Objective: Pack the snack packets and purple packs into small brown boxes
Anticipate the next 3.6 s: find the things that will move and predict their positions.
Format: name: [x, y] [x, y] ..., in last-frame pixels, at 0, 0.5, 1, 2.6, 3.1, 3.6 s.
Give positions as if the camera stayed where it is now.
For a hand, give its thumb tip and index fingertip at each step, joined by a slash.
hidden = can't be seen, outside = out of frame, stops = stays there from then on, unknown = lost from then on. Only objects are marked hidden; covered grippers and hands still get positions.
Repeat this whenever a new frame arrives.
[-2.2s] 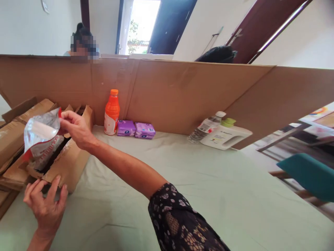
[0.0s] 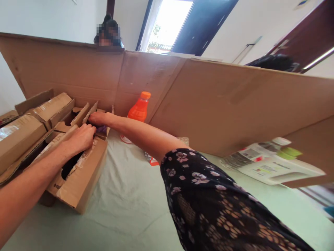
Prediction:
purple tissue pack: [102, 130] [110, 99] [168, 186] stops
red snack packet: hidden hidden hidden hidden [64, 60] [224, 138]
left hand: [91, 136]/[93, 136] [94, 137]/[94, 135] [24, 170]/[40, 163] [25, 156]/[17, 166] unknown
right hand: [94, 124]/[92, 125] [125, 91]/[119, 94] [106, 135]/[105, 139] [67, 127]/[68, 124] [90, 60]/[91, 73] [214, 130]/[211, 135]

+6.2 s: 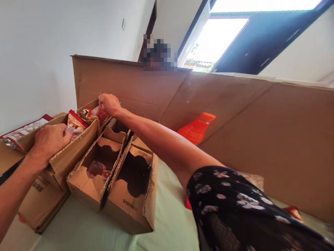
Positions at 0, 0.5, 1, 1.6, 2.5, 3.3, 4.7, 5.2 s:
purple tissue pack: [237, 232] [237, 232] [237, 232] [237, 232] [237, 232] [237, 232] [245, 228] outside
red snack packet: [75, 125] [128, 142] [229, 175] [301, 235] stops
large bag of rice crackers: [94, 114] [121, 56] [285, 201] [253, 166] stops
small brown cardboard box: [133, 187] [133, 187] [133, 187] [133, 187] [158, 199] outside hidden hidden
right hand: [104, 104]/[100, 106] [166, 45]/[158, 50] outside outside outside unknown

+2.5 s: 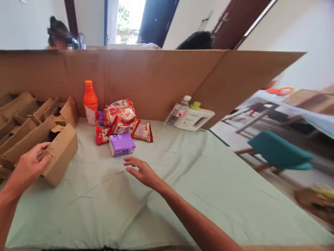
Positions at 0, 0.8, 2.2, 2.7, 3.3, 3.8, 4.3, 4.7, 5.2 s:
purple tissue pack: [122, 144] [122, 144] [121, 144] [150, 149] [148, 146] [124, 153] [118, 165] [122, 172] [126, 157]
small brown cardboard box: [55, 152] [109, 177] hidden hidden [124, 167] [123, 174] [121, 170] [122, 166] [122, 161]
left hand: [50, 153]/[53, 144] [90, 197]/[112, 194] unknown
right hand: [127, 168]/[123, 166] [144, 171]/[131, 168] [125, 151]/[119, 136] [154, 146]/[151, 144] [154, 157]/[154, 145] [133, 170]/[129, 144] [130, 166]/[128, 161] [134, 173]/[128, 168] [155, 162]/[151, 150]

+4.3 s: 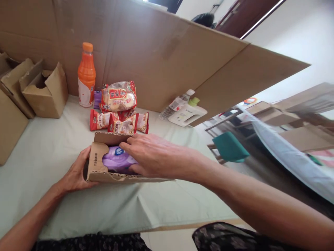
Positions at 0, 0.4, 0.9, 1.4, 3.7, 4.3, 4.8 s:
purple tissue pack: [119, 160] [119, 165] [133, 153] [133, 153] hidden hidden hidden
small brown cardboard box: [120, 164] [121, 160] [124, 157] [131, 154] [216, 131] stops
small brown cardboard box: [46, 91] [46, 91] [46, 91] [46, 91] [46, 91] [91, 156] [126, 154]
left hand: [99, 183]/[93, 146] [99, 179]/[93, 146] [96, 179]/[86, 145] [102, 162]/[98, 137] [55, 98]/[39, 82] [51, 179]/[62, 176] [92, 172]/[111, 156]
right hand: [132, 162]/[129, 155] [131, 166]/[123, 160] [166, 162]/[159, 146] [162, 163]/[166, 130] [194, 155]/[202, 141] [153, 158]/[146, 149] [141, 130]/[136, 124]

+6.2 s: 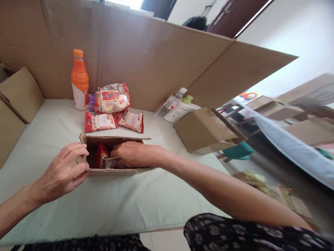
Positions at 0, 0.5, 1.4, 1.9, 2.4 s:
red snack packet: [106, 158] [119, 154] [119, 154] hidden hidden
small brown cardboard box: [117, 155] [124, 153] [132, 148] [131, 150] [164, 153]
left hand: [83, 167]/[87, 171] [94, 165]/[94, 153] [102, 152]/[101, 137] [97, 158]/[107, 146] [123, 152]/[136, 142]
right hand: [122, 159]/[117, 161] [132, 136]/[127, 136] [143, 134]/[139, 133] [144, 177]/[139, 152] [171, 178]/[165, 153]

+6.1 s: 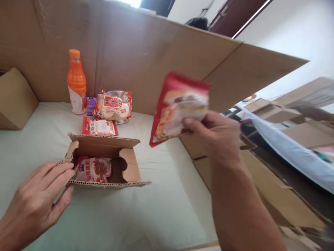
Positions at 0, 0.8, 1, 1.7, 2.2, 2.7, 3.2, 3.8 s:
red snack packet: [179, 108] [96, 162] [96, 166] [109, 164] hidden hidden hidden hidden
small brown cardboard box: [104, 162] [103, 176] [102, 176] [111, 173] [107, 168] [135, 159] [195, 133] [198, 134]
left hand: [70, 184]/[76, 175] [70, 186]/[70, 189] [71, 187]/[73, 190] [80, 177]/[82, 164] [76, 176]/[87, 159] [102, 166]/[117, 155] [183, 128]/[183, 116] [162, 170]/[162, 163]
right hand: [181, 121]/[183, 125] [119, 173]/[116, 172] [109, 171]/[108, 173] [133, 150]/[130, 136] [131, 195]/[124, 162] [157, 181]/[148, 157] [198, 140]/[201, 138] [198, 147]/[212, 138]

